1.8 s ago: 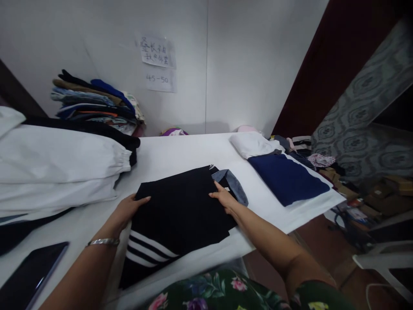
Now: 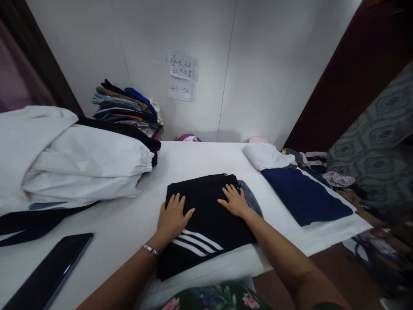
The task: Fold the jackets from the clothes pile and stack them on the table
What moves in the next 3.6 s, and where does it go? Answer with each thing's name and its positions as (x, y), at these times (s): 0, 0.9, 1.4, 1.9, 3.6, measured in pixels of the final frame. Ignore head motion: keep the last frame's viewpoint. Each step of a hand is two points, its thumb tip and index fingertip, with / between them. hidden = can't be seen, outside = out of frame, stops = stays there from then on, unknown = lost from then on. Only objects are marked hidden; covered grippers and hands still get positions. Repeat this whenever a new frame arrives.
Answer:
left hand: (192, 208)/(184, 197) (193, 208)/(185, 197) (191, 205)/(184, 195) (176, 196)/(165, 191) unknown
right hand: (218, 200)/(222, 189) (225, 182)/(227, 175) (237, 204)/(237, 195) (251, 212)/(254, 200) (234, 258)/(227, 255)

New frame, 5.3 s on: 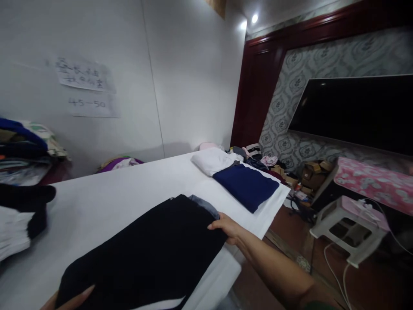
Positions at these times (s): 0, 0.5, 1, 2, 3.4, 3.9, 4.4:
black jacket with white stripes: (152, 263) (218, 191) (250, 173) (206, 193) stops
right hand: (209, 228)/(205, 219) (250, 181)/(246, 175) unknown

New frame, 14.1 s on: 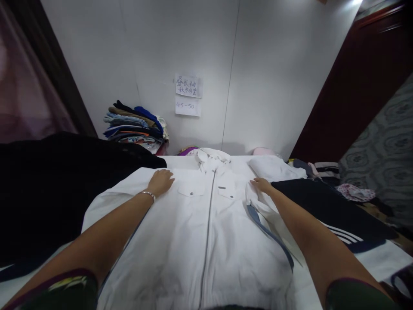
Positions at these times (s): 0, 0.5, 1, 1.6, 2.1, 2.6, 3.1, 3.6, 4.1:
white jacket with denim hem: (208, 231) (209, 224) (207, 214) (206, 215) (206, 211) (211, 216) (206, 212) (213, 219) (212, 220)
left hand: (173, 179)/(173, 177) (179, 178)/(175, 174) (181, 155)/(179, 152) (163, 239)/(168, 227) (211, 288)/(223, 257) (207, 262)/(218, 252) (167, 287)/(194, 255) outside/(203, 279) (152, 216)/(152, 217)
right hand: (250, 181)/(251, 181) (239, 183)/(241, 182) (238, 157)/(240, 155) (258, 217)/(255, 202) (277, 236)/(276, 222) (329, 172)/(319, 167) (263, 236)/(264, 219) (280, 244)/(277, 232) (272, 229)/(272, 223)

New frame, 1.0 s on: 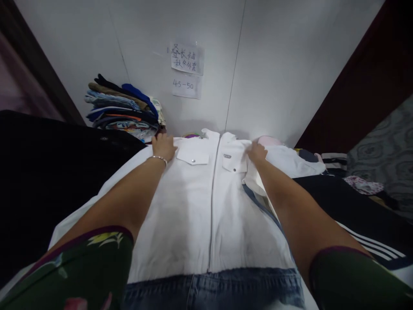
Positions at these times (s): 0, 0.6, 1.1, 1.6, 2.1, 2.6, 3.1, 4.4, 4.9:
white jacket with denim hem: (212, 215) (212, 221) (212, 216) (222, 235) (212, 219) (221, 228) (220, 229) (221, 209) (226, 216)
left hand: (179, 145)/(177, 140) (158, 258)/(164, 238) outside/(235, 280) (216, 289)/(229, 272) outside/(198, 276) outside (142, 228)/(143, 226) unknown
right hand: (248, 149)/(250, 145) (274, 223)/(270, 204) (296, 245)/(292, 227) (375, 174)/(359, 165) (284, 250)/(280, 225) (302, 259)/(295, 239) (291, 237)/(288, 228) (335, 190)/(325, 188) (360, 163)/(353, 159)

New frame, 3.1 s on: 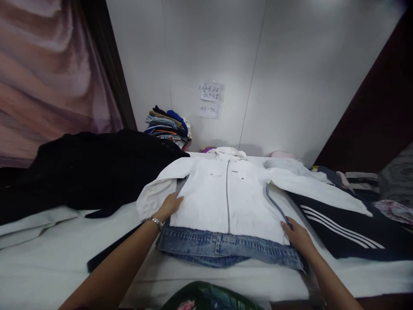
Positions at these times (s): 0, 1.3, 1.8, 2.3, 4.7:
white jacket with denim hem: (227, 205) (229, 190) (230, 191) (228, 199) (214, 200)
right hand: (282, 221)/(283, 218) (323, 189)/(316, 188) (338, 166)/(333, 163) (252, 189)/(249, 177) (235, 204)/(237, 196)

